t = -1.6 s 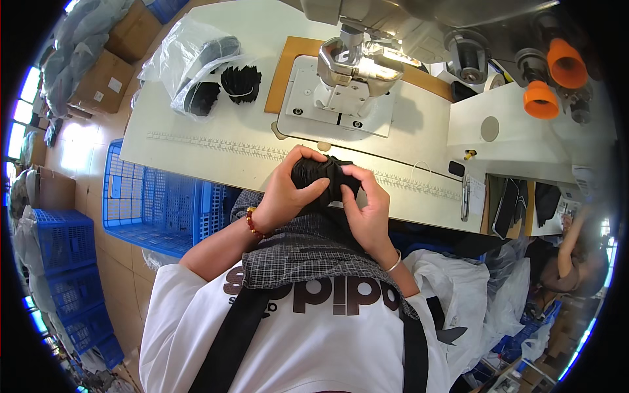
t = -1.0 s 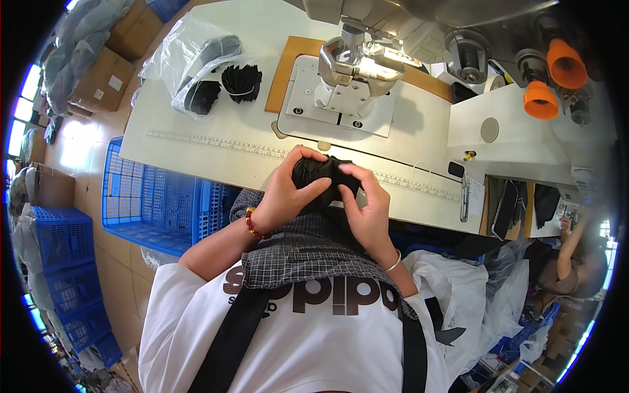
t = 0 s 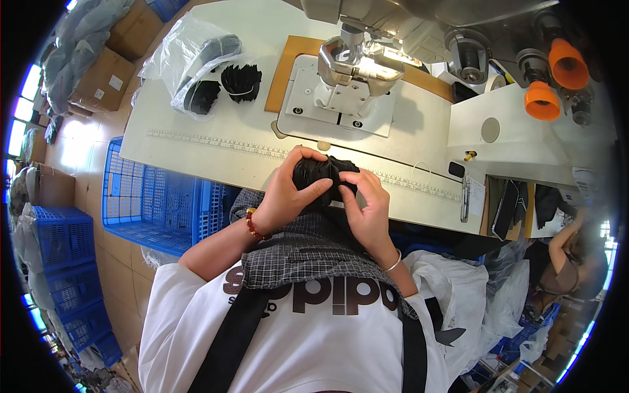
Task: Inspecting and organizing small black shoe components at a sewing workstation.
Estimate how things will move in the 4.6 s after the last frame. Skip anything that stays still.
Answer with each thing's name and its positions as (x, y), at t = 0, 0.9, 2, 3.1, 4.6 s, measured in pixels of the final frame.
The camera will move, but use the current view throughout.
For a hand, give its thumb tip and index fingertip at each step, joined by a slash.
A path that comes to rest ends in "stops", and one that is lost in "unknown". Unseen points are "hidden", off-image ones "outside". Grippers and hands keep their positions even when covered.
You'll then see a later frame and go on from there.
small stack of black shoe pieces: (347, 174) (366, 168) (370, 163) stops
left hand: (330, 183)/(321, 160) (318, 180)/(316, 157) (316, 190)/(315, 155) (318, 197)/(313, 161) (325, 201)/(317, 163)
right hand: (337, 189)/(340, 178) (367, 173)/(380, 150) (329, 186)/(330, 166) (330, 185)/(329, 174) (324, 191)/(332, 180)

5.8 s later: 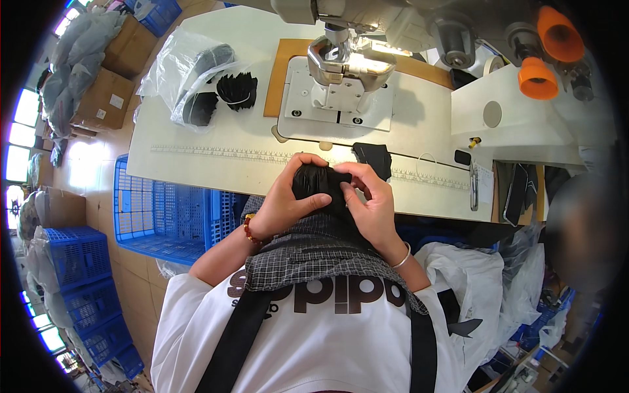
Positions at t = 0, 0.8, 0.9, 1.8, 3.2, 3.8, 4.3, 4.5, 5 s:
right hand: (341, 184)/(339, 173) (337, 193)/(336, 182) (336, 192)/(334, 182) (334, 194)/(338, 183) (334, 197)/(336, 185) (337, 194)/(338, 187) (341, 187)/(343, 178) (333, 195)/(337, 185) (340, 190)/(338, 180)

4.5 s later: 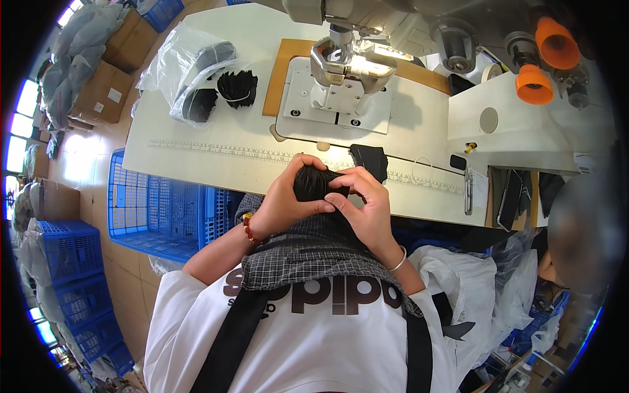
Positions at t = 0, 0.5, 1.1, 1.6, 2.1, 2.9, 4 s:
left hand: (333, 207)/(320, 168) (330, 205)/(322, 169) (326, 198)/(321, 170) (323, 197)/(323, 169) (325, 198)/(321, 168) (335, 208)/(322, 170) (326, 191)/(325, 167)

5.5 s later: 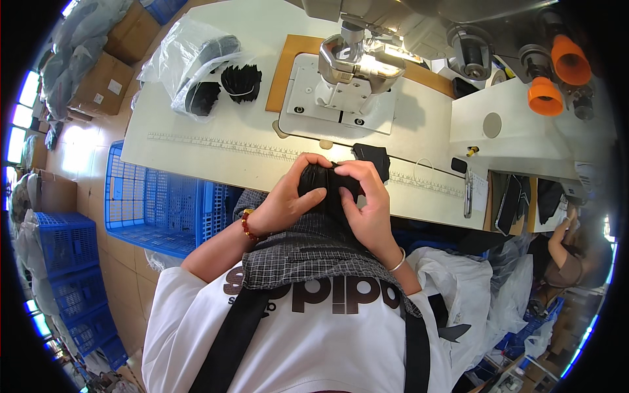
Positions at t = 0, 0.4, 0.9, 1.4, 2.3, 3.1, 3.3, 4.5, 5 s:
left hand: (323, 195)/(327, 166) (326, 198)/(330, 164) (330, 199)/(328, 165) (333, 201)/(329, 167) (329, 200)/(332, 168) (333, 202)/(329, 169) stops

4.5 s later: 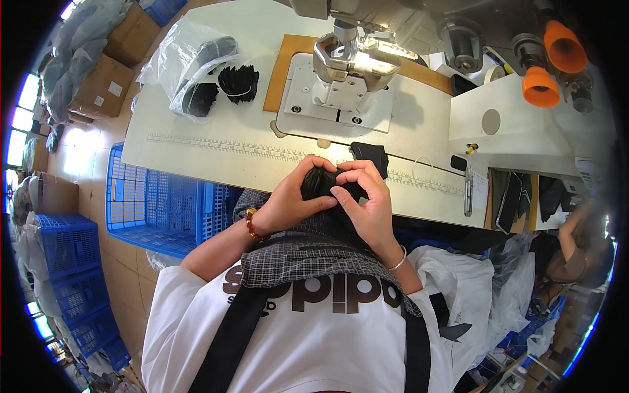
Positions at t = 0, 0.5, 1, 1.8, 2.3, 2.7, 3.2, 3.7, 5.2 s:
left hand: (333, 203)/(331, 170) (331, 201)/(331, 171) (331, 200)/(331, 171) (330, 201)/(332, 170) (329, 200)/(331, 167) (328, 200)/(333, 161) (322, 200)/(332, 160) (322, 202)/(334, 154) (329, 204)/(330, 168)

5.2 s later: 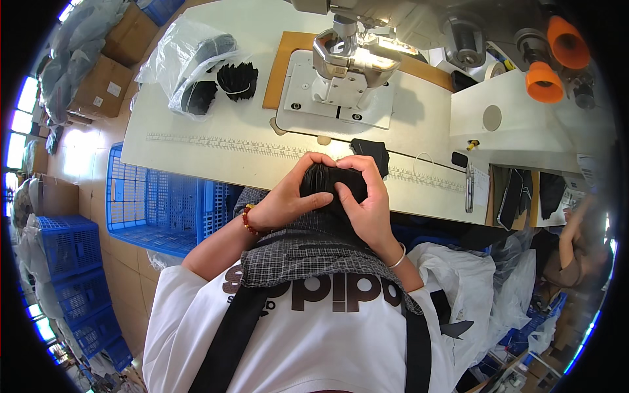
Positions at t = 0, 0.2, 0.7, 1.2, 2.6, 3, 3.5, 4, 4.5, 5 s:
left hand: (330, 201)/(331, 165) (331, 201)/(331, 164) (330, 202)/(332, 166) (331, 201)/(335, 163) (331, 202)/(334, 161) (332, 202)/(334, 162) (329, 200)/(336, 159) (326, 200)/(336, 154) (322, 200)/(337, 151) (301, 184)/(317, 140)
right hand: (338, 183)/(338, 174) (334, 188)/(336, 179) (330, 190)/(336, 179) (333, 187)/(338, 177) (335, 186)/(339, 177) (328, 191)/(337, 181) (335, 188)/(337, 179) (328, 190)/(339, 181) (335, 190)/(341, 171) (347, 179)/(347, 154)

